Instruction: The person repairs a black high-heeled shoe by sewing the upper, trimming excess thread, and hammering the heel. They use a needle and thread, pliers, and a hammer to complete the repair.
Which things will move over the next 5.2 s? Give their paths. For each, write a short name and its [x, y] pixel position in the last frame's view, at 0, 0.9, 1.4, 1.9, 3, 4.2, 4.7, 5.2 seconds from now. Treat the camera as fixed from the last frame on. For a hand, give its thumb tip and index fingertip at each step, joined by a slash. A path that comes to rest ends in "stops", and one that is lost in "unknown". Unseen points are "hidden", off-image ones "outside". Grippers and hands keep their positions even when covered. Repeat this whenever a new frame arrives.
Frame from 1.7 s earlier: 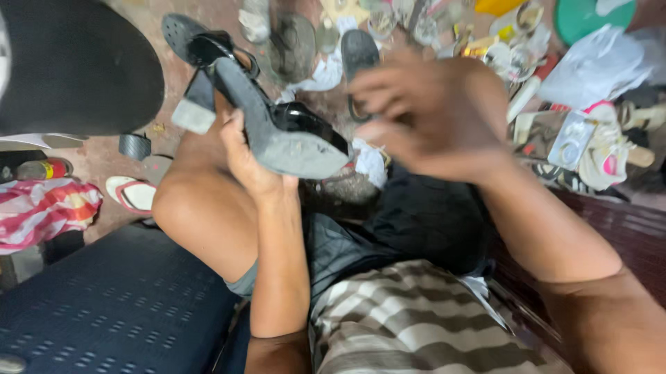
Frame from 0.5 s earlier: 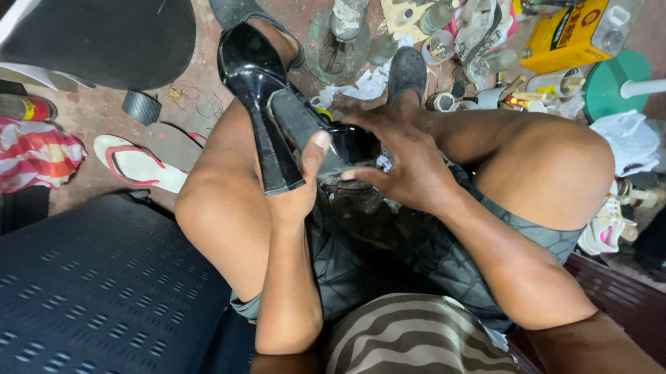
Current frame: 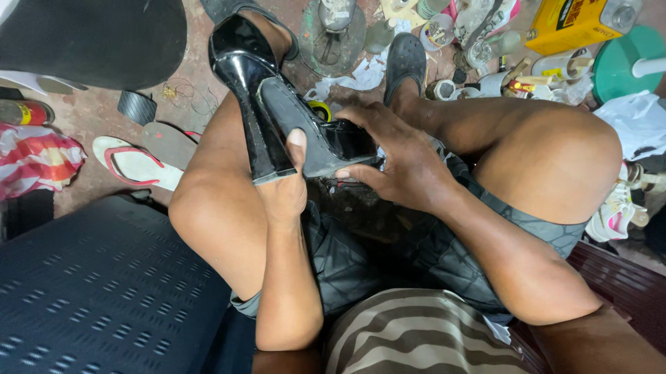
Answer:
black high-heeled shoe: [291, 116] [292, 102] [320, 81] [312, 111] [319, 114] [319, 122] [316, 120] [313, 115]
left hand: [302, 134]/[279, 109] [293, 136]/[281, 108] [284, 127]/[281, 117] [257, 130]/[249, 125] [245, 146]/[267, 101] [243, 157]/[274, 96] [288, 141]/[281, 116] [311, 138]/[295, 106]
right hand: [344, 177]/[343, 113] [337, 183]/[349, 88] [360, 161]/[373, 91] [366, 165]/[382, 77] [395, 134]/[435, 31] [362, 149]/[405, 40] [365, 165]/[377, 95] [357, 168]/[371, 107]

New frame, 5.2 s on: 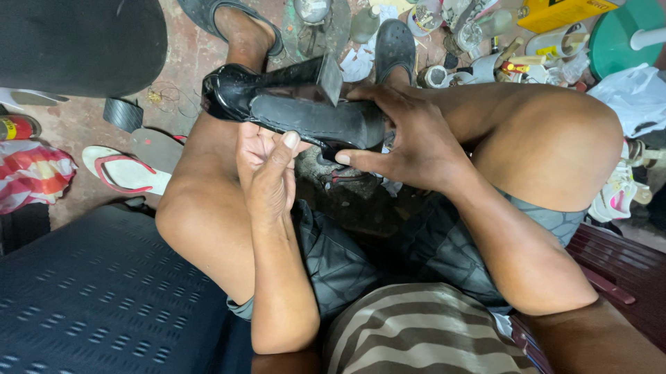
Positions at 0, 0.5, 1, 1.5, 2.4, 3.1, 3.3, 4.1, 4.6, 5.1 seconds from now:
black high-heeled shoe: [293, 109] [292, 112] [292, 108] [275, 96] [267, 98] [270, 91] [272, 89] [286, 89] [303, 85] [307, 84]
left hand: [294, 134]/[276, 101] [293, 136]/[272, 100] [301, 139]/[270, 91] [274, 121]/[253, 85] [260, 123]/[253, 97] [265, 121]/[255, 79] [256, 113]/[256, 79] [275, 130]/[264, 85] [280, 129]/[272, 92] [290, 117]/[264, 93]
right hand: [344, 162]/[354, 96] [337, 165]/[359, 87] [333, 164]/[358, 85] [317, 170]/[339, 90] [311, 182]/[320, 109] [308, 182]/[315, 98] [306, 181]/[316, 99] [311, 177]/[316, 103] [308, 177]/[319, 97] [314, 164]/[336, 99]

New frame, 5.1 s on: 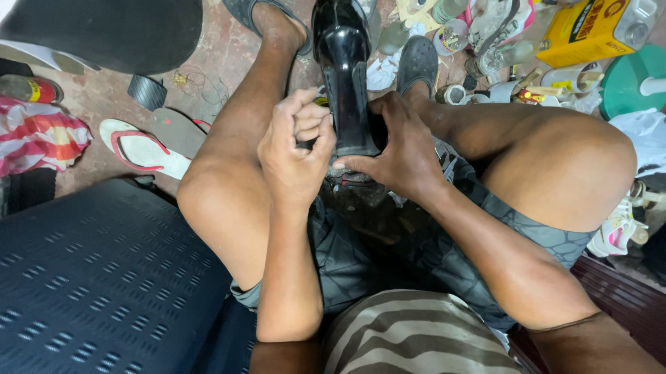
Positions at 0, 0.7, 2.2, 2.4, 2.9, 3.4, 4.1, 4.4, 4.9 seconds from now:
black high-heeled shoe: [346, 88] [332, 100] [348, 90] [360, 85] [364, 96] [361, 103] [358, 100] [353, 88] [402, 19]
left hand: [326, 117]/[308, 89] [334, 128]/[310, 117] [331, 121]/[306, 121] [308, 120]/[297, 113] [302, 109]/[310, 96] [324, 111]/[339, 106] [335, 166]/[338, 105] [327, 170]/[329, 100] [412, 128]/[382, 77]
right hand: [339, 166]/[370, 107] [348, 172]/[371, 113] [346, 168]/[382, 112] [351, 167]/[383, 115] [367, 128]/[369, 115] [373, 106]/[367, 114] [375, 107]/[365, 113] [371, 109]/[362, 112] outside

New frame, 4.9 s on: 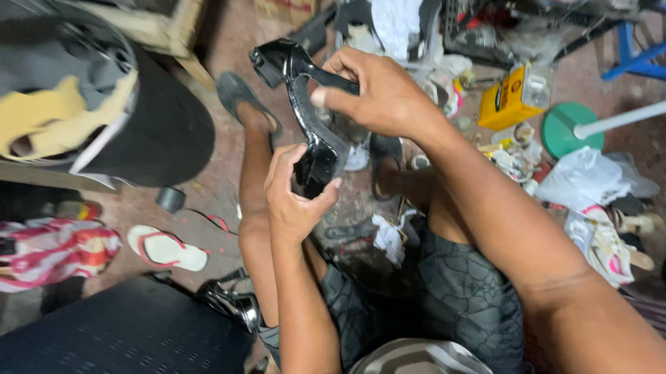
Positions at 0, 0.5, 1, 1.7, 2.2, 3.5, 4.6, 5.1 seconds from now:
black high-heeled shoe: [309, 116] [315, 135] [315, 135] [349, 111] [341, 102] [320, 109] [303, 138] [327, 127]
left hand: [336, 181]/[305, 151] [315, 176]/[320, 177] [308, 174]/[309, 171] [317, 173]/[320, 140] [343, 178]/[317, 136] [340, 183]/[314, 135] [276, 163]/[332, 158] [289, 159]/[323, 150]
right hand: [325, 97]/[331, 83] [326, 106]/[325, 103] [319, 102]/[309, 77] [372, 48]/[370, 69] [369, 50]/[350, 46] [332, 111]/[347, 103] [323, 100]/[326, 92] [334, 79]/[342, 60]

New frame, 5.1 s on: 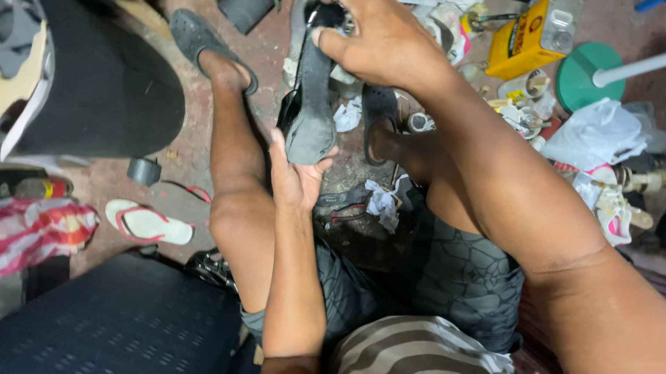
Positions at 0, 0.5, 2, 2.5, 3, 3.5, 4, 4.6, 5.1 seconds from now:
black high-heeled shoe: [312, 91] [322, 101] [280, 163] [256, 169] [275, 162] [283, 137] [231, 145] [191, 171] [217, 159]
red folded sandpaper strip: hidden hidden hidden hidden hidden [464, 201] [516, 68] [300, 171] [280, 157]
left hand: [271, 130]/[312, 117] [276, 141]/[332, 127] [255, 154]/[290, 122] [225, 158]/[251, 137] [256, 157]/[274, 135] [259, 139]/[300, 125] [204, 147]/[243, 123] [163, 181]/[199, 148] [189, 167]/[226, 138]
right hand: [314, 32]/[325, 4] [300, 50]/[312, 42] [299, 128]/[306, 91] [457, 182]/[457, 191] [434, 216]/[444, 224] [456, 200]/[460, 202] [526, 14]/[500, 30] [276, 165]/[285, 156] [270, 159]/[278, 151]

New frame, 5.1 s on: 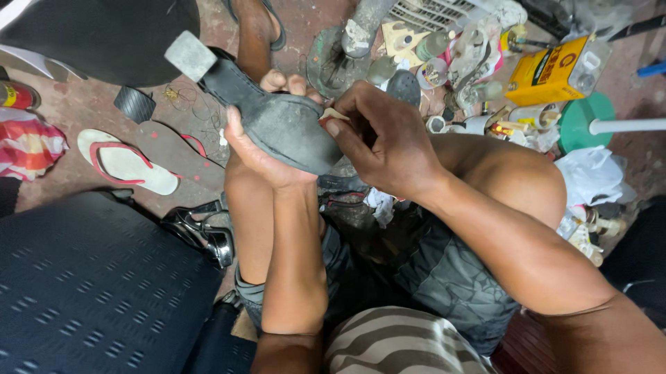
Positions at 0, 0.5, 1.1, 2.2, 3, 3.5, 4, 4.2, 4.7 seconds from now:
red folded sandpaper strip: [341, 125] [343, 109] [350, 138] [339, 120] [343, 127] [344, 120] [320, 144] [316, 142] [315, 131]
left hand: [227, 110]/[277, 88] [234, 110]/[283, 91] [215, 110]/[264, 94] [227, 118]/[276, 101] [227, 115]/[277, 97] [232, 115]/[279, 97] [244, 104]/[290, 89] [248, 104]/[291, 88] [251, 105]/[294, 90]
right hand: [330, 124]/[341, 117] [329, 113]/[344, 113] [327, 112]/[337, 114] [324, 123]/[339, 119] [327, 128]/[341, 114] [326, 123]/[342, 109] [312, 151]/[319, 132] [307, 148]/[319, 132] [305, 141]/[316, 128]

